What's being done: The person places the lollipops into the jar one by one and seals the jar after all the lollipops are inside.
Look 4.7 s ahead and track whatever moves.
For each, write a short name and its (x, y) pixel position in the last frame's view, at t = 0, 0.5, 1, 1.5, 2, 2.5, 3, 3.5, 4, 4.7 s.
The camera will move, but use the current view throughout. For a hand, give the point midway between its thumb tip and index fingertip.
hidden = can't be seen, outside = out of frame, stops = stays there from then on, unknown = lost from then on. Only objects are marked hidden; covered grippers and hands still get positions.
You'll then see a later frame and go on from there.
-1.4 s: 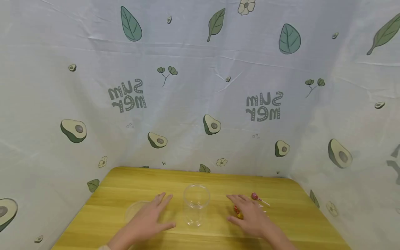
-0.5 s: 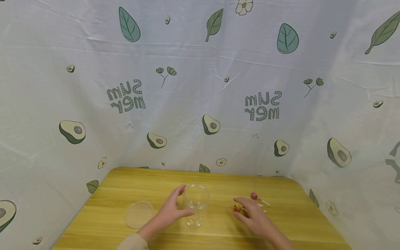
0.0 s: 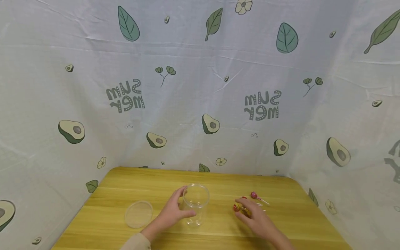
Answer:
right hand: (243, 208) (251, 204) (262, 199) (273, 197) (278, 200) (278, 202) (277, 204) (277, 205) stops

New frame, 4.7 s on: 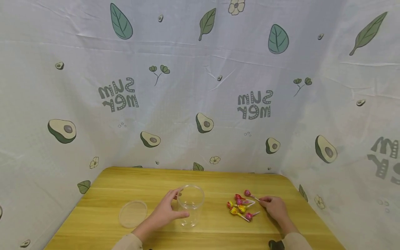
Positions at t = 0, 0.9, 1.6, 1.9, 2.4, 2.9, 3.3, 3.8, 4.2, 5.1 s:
pink lollipop: (249, 194) (249, 194) (250, 196) (249, 195) (250, 194) (247, 191) (244, 189) (240, 186) (234, 184) (216, 183)
right hand: (268, 203) (268, 203) (269, 203) (269, 203) (269, 202) (267, 198) (264, 195) (260, 191) (254, 189) (236, 184)

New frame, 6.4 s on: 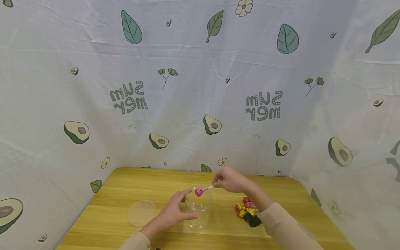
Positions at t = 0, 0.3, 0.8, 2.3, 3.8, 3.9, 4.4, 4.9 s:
pink lollipop: (201, 192) (197, 193) (192, 199) (195, 210) (203, 207) stops
right hand: (221, 187) (216, 189) (211, 194) (208, 201) (228, 184) (231, 184) (245, 184) (256, 185)

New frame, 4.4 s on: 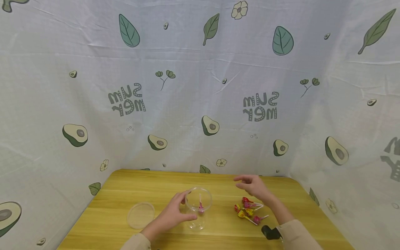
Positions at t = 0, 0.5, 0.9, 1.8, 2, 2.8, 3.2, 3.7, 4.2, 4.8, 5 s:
right hand: (243, 184) (254, 185) (261, 188) (267, 200) (265, 201) (265, 207) (266, 208) (265, 207) (265, 206) stops

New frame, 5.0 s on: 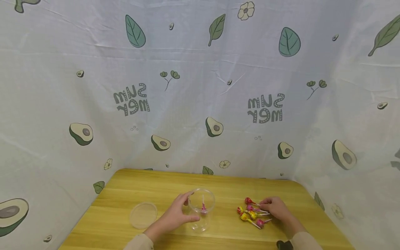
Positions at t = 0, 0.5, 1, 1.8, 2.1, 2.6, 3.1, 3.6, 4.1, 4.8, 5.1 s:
red lollipop: (249, 201) (250, 199) (246, 195) (240, 187) (236, 186) (228, 183) (220, 183) (210, 188) (201, 192) (195, 198) (194, 203)
right hand: (268, 208) (270, 206) (266, 200) (260, 191) (255, 189) (247, 184) (239, 183) (228, 185) (218, 187) (211, 191) (209, 196)

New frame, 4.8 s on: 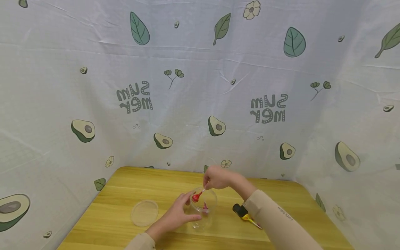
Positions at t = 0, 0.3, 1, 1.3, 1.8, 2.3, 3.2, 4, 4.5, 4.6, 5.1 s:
red lollipop: (197, 197) (195, 202) (200, 213) (202, 216) stops
right hand: (213, 191) (210, 195) (210, 206) (211, 206) (210, 200) (223, 195) (249, 195) (263, 203) (269, 208) (269, 208) (271, 213)

